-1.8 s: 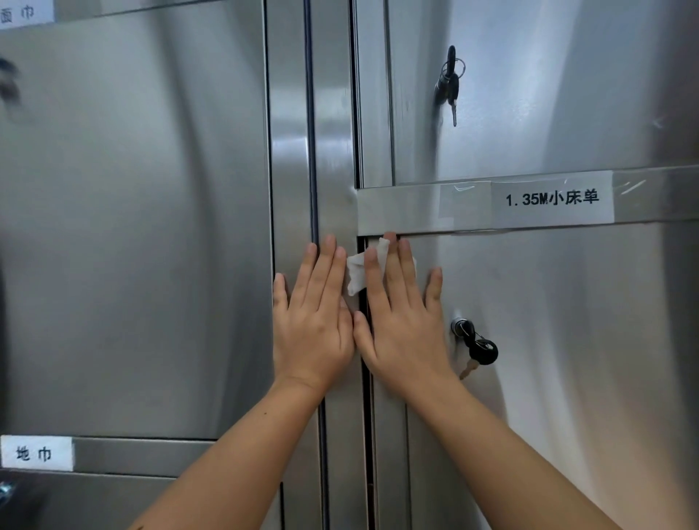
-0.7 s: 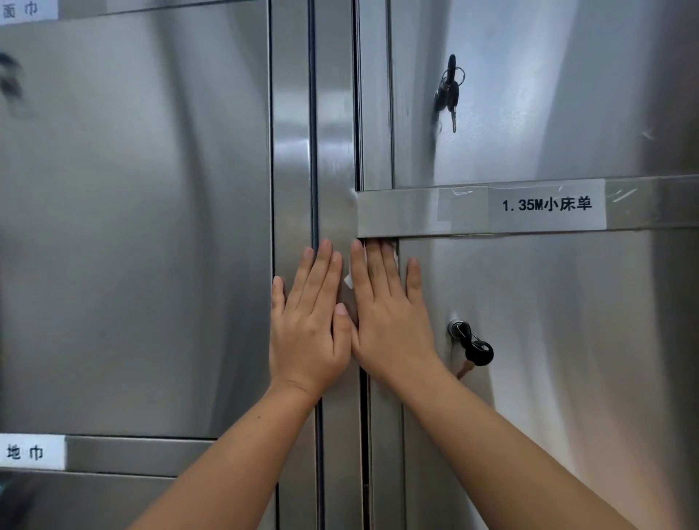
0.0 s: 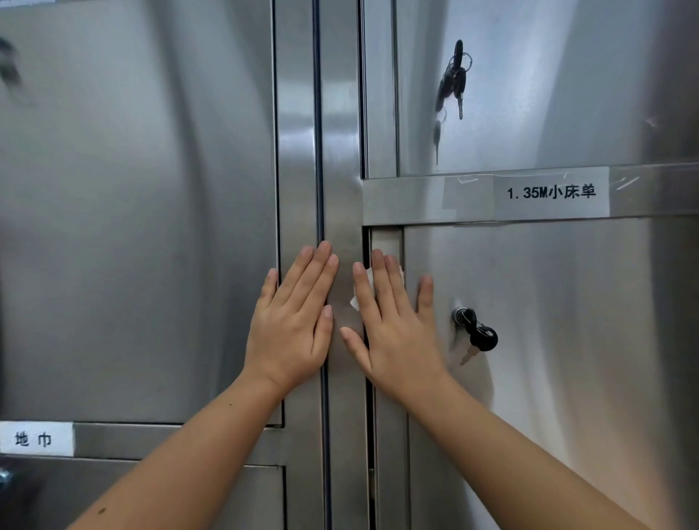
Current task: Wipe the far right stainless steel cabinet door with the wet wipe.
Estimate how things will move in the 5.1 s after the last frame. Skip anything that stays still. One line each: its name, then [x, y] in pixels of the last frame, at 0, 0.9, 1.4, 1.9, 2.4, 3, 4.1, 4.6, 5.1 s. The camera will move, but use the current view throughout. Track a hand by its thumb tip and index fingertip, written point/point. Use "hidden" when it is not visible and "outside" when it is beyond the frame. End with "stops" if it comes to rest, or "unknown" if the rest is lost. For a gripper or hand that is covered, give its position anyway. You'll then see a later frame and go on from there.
white wet wipe: [376, 286] [370, 260] [374, 291] [375, 334] [376, 394] [378, 459] outside outside outside
left hand: [326, 300]/[330, 252] [327, 300]/[329, 252] [324, 306]/[327, 257] [327, 354]/[324, 306] [328, 423]/[323, 374] [331, 517]/[320, 472] outside outside outside
right hand: [348, 317]/[366, 262] [340, 286]/[365, 231] [341, 322]/[363, 265] [345, 366]/[365, 310] [347, 428]/[365, 372] [345, 488]/[366, 440] outside outside outside

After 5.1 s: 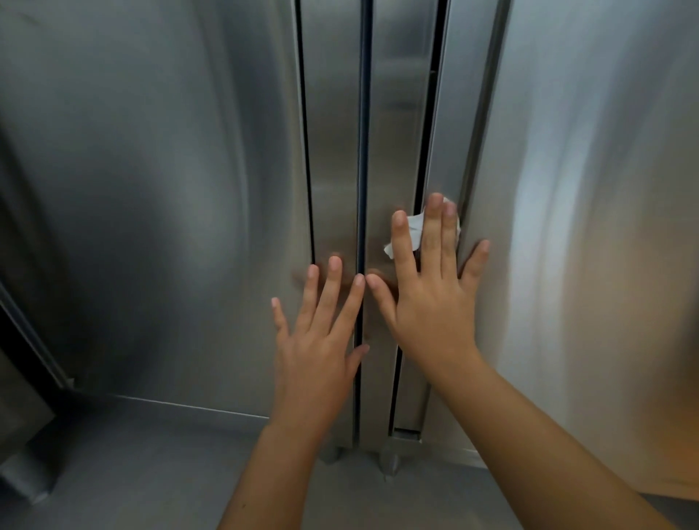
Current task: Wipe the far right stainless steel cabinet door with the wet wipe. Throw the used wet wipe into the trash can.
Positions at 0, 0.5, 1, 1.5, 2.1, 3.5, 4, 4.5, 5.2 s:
white wet wipe: [419, 231] [410, 308] [402, 366] [397, 409] [401, 376] [405, 448] [400, 463] [439, 439] [586, 1]
left hand: [358, 347]/[352, 268] [364, 380]/[348, 310] [367, 403]/[349, 328] [364, 435]/[351, 345] [364, 433]/[348, 344] [382, 430]/[357, 348] [364, 461]/[363, 406] [404, 455]/[398, 423] outside/[476, 38]
right hand: [372, 262]/[407, 203] [373, 328]/[400, 292] [372, 387]/[396, 352] [369, 433]/[393, 391] [365, 398]/[401, 358] [399, 499]/[396, 445] [401, 486]/[397, 447] [434, 450]/[434, 418] outside/[555, 33]

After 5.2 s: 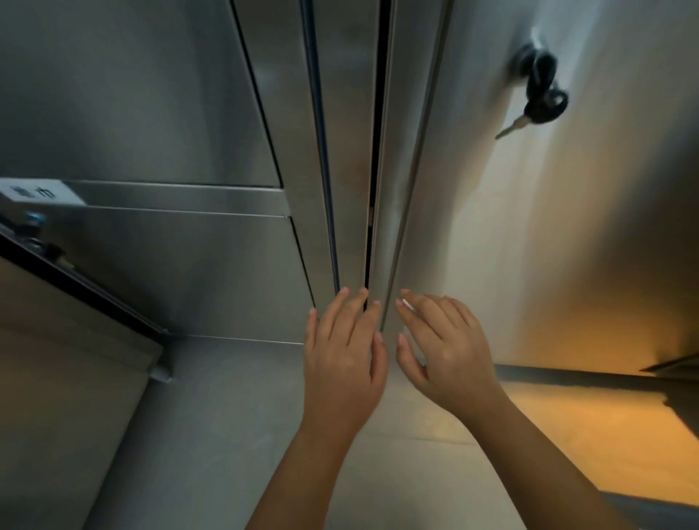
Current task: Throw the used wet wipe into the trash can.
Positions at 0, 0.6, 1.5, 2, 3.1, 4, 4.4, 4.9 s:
white wet wipe: [407, 306] [605, 100] hidden hidden hidden hidden hidden hidden
left hand: [373, 330]/[373, 305] [405, 174]/[411, 140] unknown
right hand: [400, 324]/[402, 302] [593, 146]/[561, 118] unknown

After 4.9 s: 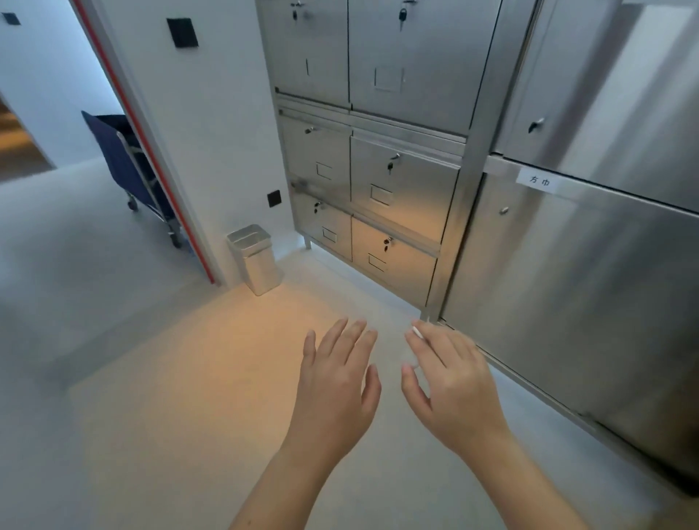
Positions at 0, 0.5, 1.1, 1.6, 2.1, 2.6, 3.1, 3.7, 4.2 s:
white wet wipe: [418, 333] [367, 264] [317, 188] [345, 138] [328, 135] [281, 120] [265, 122] [242, 151] [239, 195]
left hand: [368, 373]/[372, 337] [335, 293]/[339, 270] [293, 213]/[296, 199] [326, 155]/[326, 144] [311, 159]/[310, 146] [267, 143]/[263, 133] [254, 142]/[250, 133] [234, 170]/[231, 161] [230, 200]/[228, 194]
right hand: [412, 356]/[413, 333] [359, 277]/[365, 266] [310, 196]/[315, 192] [341, 143]/[342, 142] [326, 138]/[326, 138] [280, 122]/[281, 123] [265, 124]/[264, 125] [243, 152]/[242, 155] [243, 200]/[240, 196]

